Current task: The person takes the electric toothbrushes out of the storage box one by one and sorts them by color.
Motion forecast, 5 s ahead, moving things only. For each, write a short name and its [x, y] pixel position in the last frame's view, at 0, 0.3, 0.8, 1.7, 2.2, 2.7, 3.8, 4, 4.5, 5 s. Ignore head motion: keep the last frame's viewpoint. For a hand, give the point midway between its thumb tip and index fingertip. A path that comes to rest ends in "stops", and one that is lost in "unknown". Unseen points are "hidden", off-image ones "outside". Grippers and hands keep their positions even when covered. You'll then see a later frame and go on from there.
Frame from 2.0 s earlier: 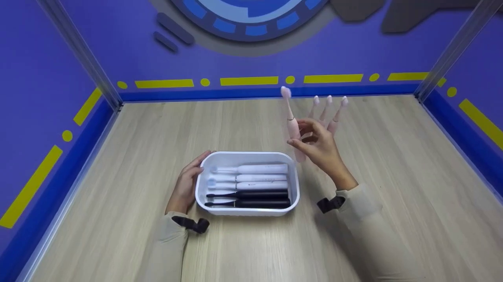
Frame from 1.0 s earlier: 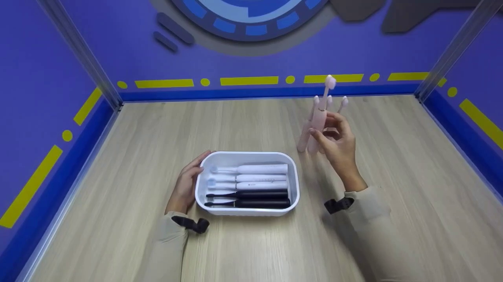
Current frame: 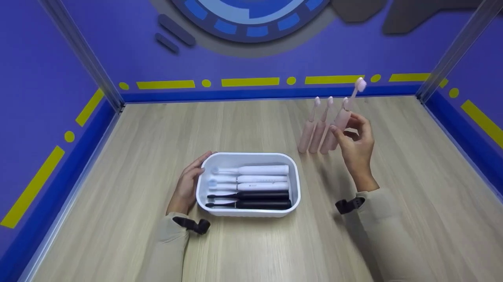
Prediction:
pink electric toothbrush: [343, 117] [348, 117] [351, 120] [349, 128] stops
right hand: [343, 124] [348, 125] [350, 127] [348, 133] [347, 134] [345, 135] stops

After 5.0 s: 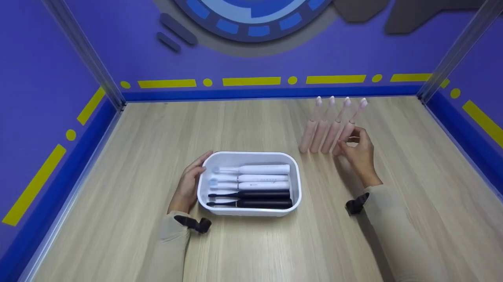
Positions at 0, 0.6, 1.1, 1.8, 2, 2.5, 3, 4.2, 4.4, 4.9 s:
right hand: [347, 138] [346, 140] [350, 136] [354, 134] [354, 134] [344, 136] [329, 139] [286, 149] [282, 151] [275, 158]

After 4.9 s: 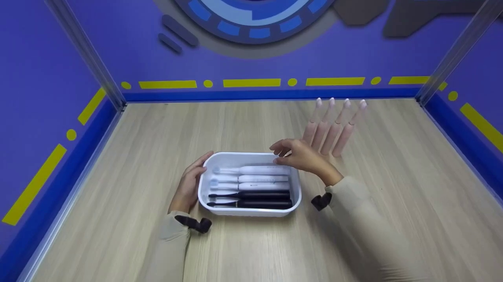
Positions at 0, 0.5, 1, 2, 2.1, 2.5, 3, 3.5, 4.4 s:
right hand: [275, 159] [271, 163] [268, 168] [274, 176] stops

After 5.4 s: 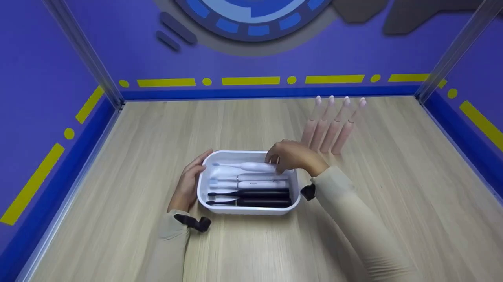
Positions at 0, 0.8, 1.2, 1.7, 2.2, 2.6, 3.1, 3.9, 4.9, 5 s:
white electric toothbrush with blue bristles: [253, 166] [252, 158] [253, 153] [264, 139] [273, 131] [293, 122] [309, 123] [317, 130] [315, 134] [314, 134]
right hand: [276, 172] [276, 166] [277, 163] [282, 154] [288, 148] [301, 141] [314, 140] [317, 147] [313, 150] [313, 151]

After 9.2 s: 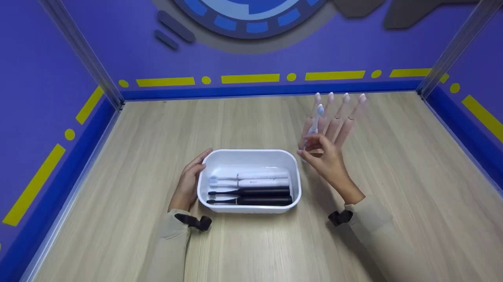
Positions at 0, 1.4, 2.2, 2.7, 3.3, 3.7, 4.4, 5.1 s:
right hand: [305, 149] [275, 160] [265, 168] [261, 170] [257, 173] [256, 175] stops

